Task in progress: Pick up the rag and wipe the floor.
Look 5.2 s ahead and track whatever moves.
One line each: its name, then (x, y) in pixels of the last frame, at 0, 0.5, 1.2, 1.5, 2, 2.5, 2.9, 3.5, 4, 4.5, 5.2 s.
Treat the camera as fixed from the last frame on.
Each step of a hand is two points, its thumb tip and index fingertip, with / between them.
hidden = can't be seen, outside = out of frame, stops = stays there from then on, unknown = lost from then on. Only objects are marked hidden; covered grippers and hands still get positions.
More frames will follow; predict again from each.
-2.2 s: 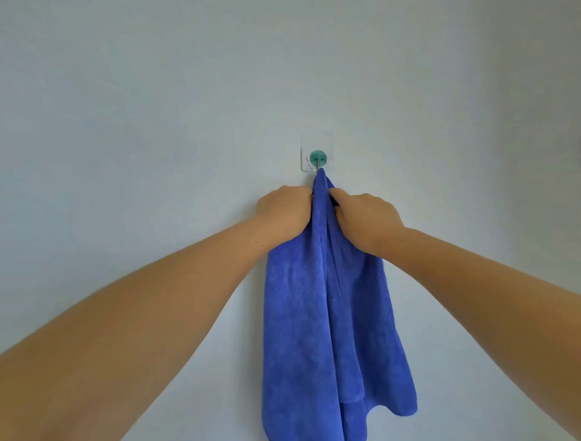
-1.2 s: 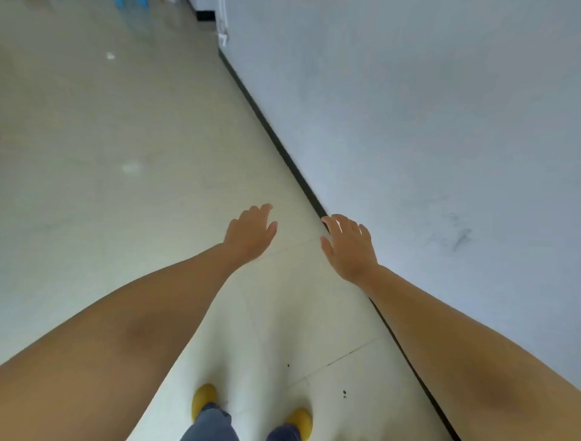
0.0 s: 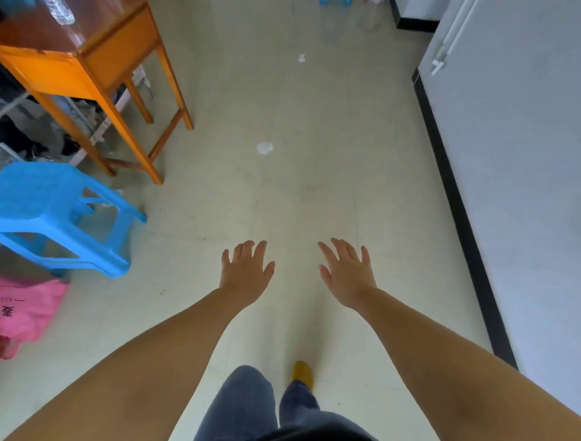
left hand: (270, 261)/(262, 239) (251, 114)/(248, 106) (266, 14)/(263, 12) outside outside outside outside outside outside outside outside
right hand: (322, 263)/(321, 240) (286, 109)/(289, 100) (289, 16)/(291, 12) outside outside outside outside outside outside outside outside

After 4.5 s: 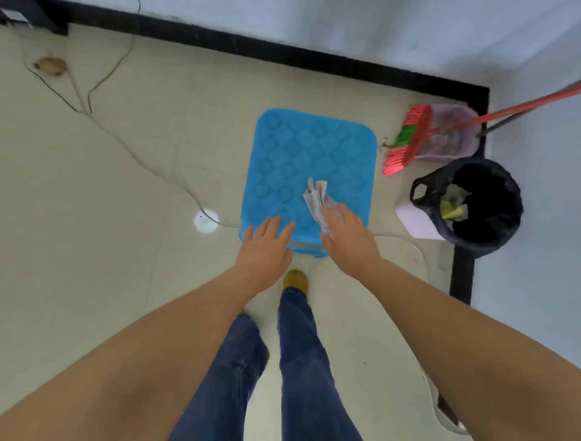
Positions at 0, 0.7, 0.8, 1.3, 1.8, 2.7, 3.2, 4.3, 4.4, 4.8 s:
small pale gray rag: (320, 206) (294, 175) (257, 175) outside outside outside hidden outside outside outside
left hand: (289, 244)/(289, 216) (248, 229)/(244, 221) (203, 237)/(201, 228) outside outside outside unknown
right hand: (323, 232)/(322, 202) (309, 186)/(305, 173) (275, 181)/(271, 169) outside outside outside unknown

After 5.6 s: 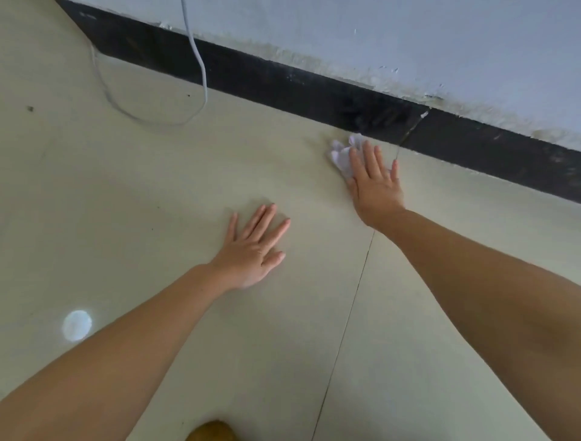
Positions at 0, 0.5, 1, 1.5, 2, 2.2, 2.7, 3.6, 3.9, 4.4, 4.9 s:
small pale gray rag: (352, 160) (272, 228) (220, 329) (223, 314) (401, 220) (321, 186) (468, 238) (259, 322) (540, 375) (496, 380) (423, 317)
left hand: (282, 252)/(282, 213) (207, 248)/(222, 224) (170, 205)/(195, 185) (218, 186)/(235, 176) (299, 228)/(298, 193) (300, 227)/(288, 187) (322, 209)/(320, 189) (337, 197)/(332, 175) (336, 207)/(332, 178) (366, 224)/(371, 193) (372, 295)/(366, 258)
right hand: (349, 177)/(353, 147) (283, 247)/(266, 234) (244, 347)/(224, 341) (229, 343)/(211, 325) (374, 224)/(388, 198) (309, 207)/(304, 179) (438, 239)/(457, 219) (245, 357)/(243, 321) (500, 353)/(532, 349) (469, 394)/(484, 360) (425, 346)/(411, 315)

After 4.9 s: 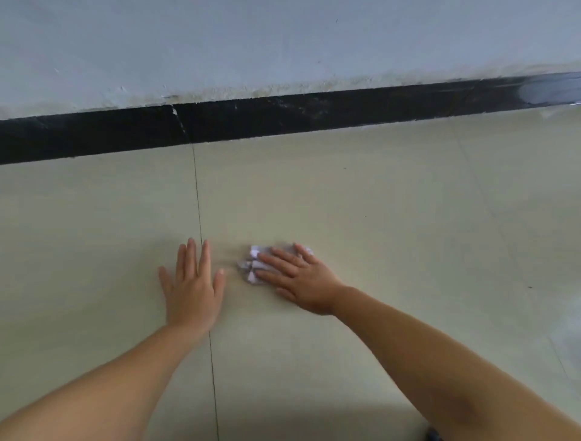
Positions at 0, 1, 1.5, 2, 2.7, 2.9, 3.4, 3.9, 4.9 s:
small pale gray rag: (271, 262) (355, 160) (408, 142) (302, 256) (313, 335) (475, 242) (367, 323) (486, 217) (487, 146)
left hand: (218, 267)/(203, 241) (271, 272)/(234, 236) (274, 268)/(254, 245) (291, 247)/(269, 232) (295, 248)/(275, 235) (326, 251)/(308, 231) (391, 230)/(375, 211) (406, 216)/(385, 189) (421, 238)/(381, 193)
right hand: (278, 282)/(266, 267) (335, 168)/(344, 149) (402, 156)/(400, 136) (301, 290)/(279, 275) (331, 366)/(309, 347) (463, 256)/(462, 231) (381, 360)/(361, 336) (465, 228)/(469, 208) (480, 161)/(475, 141)

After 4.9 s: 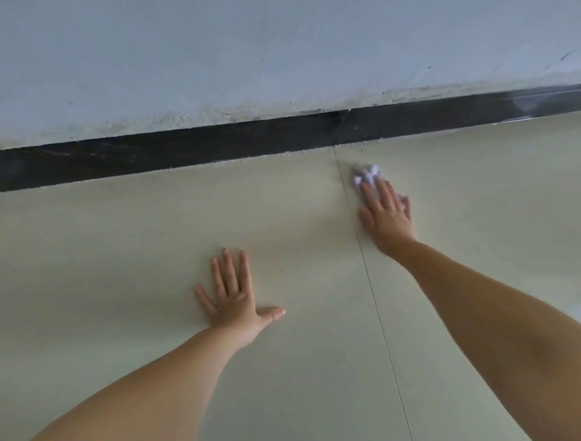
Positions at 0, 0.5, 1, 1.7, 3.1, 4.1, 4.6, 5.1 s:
small pale gray rag: (375, 186) (193, 227) (311, 207) (406, 186) (434, 309) (510, 261) (456, 241) outside
left hand: (284, 306)/(237, 251) (269, 305)/(245, 273) (287, 305)/(239, 253) (280, 307)/(239, 249) (357, 264)/(335, 245) (438, 248)/(419, 221) (443, 271)/(409, 228) (447, 273)/(415, 228)
right hand: (365, 205)/(364, 179) (186, 255)/(174, 231) (293, 227)/(292, 200) (385, 203)/(391, 176) (429, 350)/(412, 313) (510, 292)/(493, 263) (458, 271)/(440, 249) (556, 197)/(565, 179)

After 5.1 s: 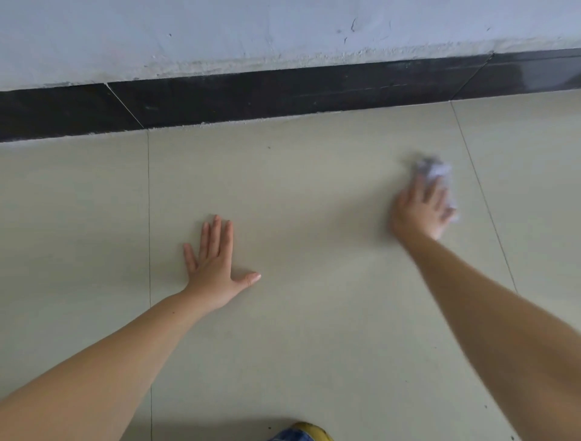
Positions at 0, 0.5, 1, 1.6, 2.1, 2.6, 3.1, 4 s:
small pale gray rag: (435, 185) (384, 143) (208, 159) (331, 143) (450, 128) (311, 187) (377, 180) (316, 303)
left hand: (259, 271)/(225, 219) (261, 270)/(226, 218) (259, 271)/(223, 222) (262, 271)/(225, 219) (309, 245)/(283, 196) (317, 260)/(283, 199) (320, 258)/(285, 197) (311, 250)/(285, 198)
right hand: (404, 192)/(421, 173) (368, 154)/(373, 127) (199, 187)/(190, 160) (309, 159)/(318, 133) (436, 144)/(440, 125) (323, 222)/(312, 205) (359, 213)/(366, 185) (316, 350)/(306, 318)

